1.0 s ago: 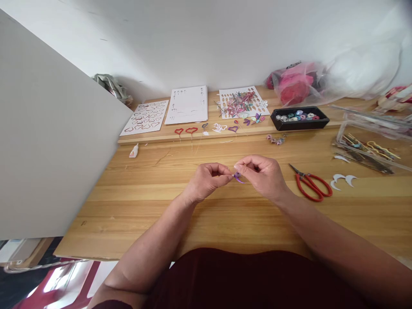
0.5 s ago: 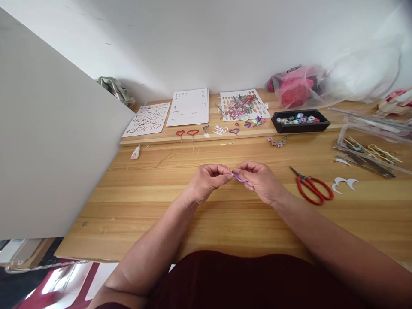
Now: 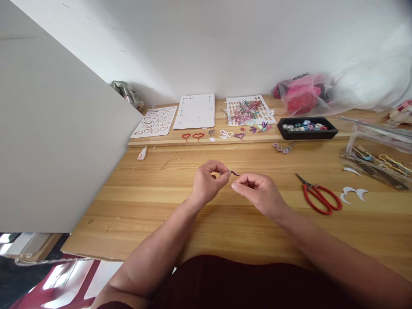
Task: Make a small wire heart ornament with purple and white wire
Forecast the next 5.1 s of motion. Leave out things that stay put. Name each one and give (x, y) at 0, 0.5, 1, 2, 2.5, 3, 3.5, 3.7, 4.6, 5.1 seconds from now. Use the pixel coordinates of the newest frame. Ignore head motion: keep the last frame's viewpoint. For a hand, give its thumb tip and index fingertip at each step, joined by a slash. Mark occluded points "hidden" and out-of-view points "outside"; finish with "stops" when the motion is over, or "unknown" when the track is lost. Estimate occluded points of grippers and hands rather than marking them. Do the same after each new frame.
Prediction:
small curved purple and white wire piece: (234, 173) (242, 180) (234, 173) (234, 173) (234, 176) (242, 187) (236, 174) (232, 169) (243, 186) (233, 170)
left hand: (230, 173)/(228, 175) (238, 179)/(233, 180) (230, 173)/(228, 174) (231, 171)/(227, 173) (232, 175)/(229, 176) (241, 187)/(235, 187) (235, 173)/(229, 175) (229, 169)/(225, 171) (240, 185)/(235, 185) (230, 169)/(226, 171)
right hand: (233, 184)/(237, 191) (238, 177)/(242, 180) (234, 184)/(239, 189) (234, 183)/(242, 188) (238, 179)/(241, 184) (241, 175)/(241, 179) (235, 182)/(242, 186) (234, 182)/(242, 188) (240, 175)/(240, 180) (234, 183)/(241, 188)

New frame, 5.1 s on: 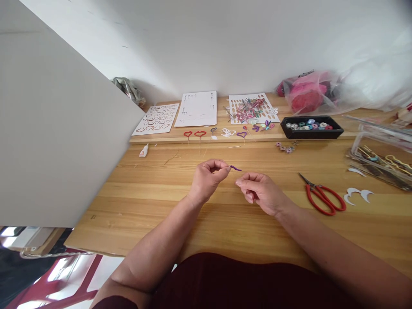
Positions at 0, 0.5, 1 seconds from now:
small curved purple and white wire piece: (235, 168) (242, 183) (243, 180)
left hand: (232, 167)/(228, 169) (238, 181)/(235, 181) (241, 179)/(235, 180)
right hand: (235, 181)/(243, 187) (244, 174)/(243, 179) (240, 176)/(243, 179)

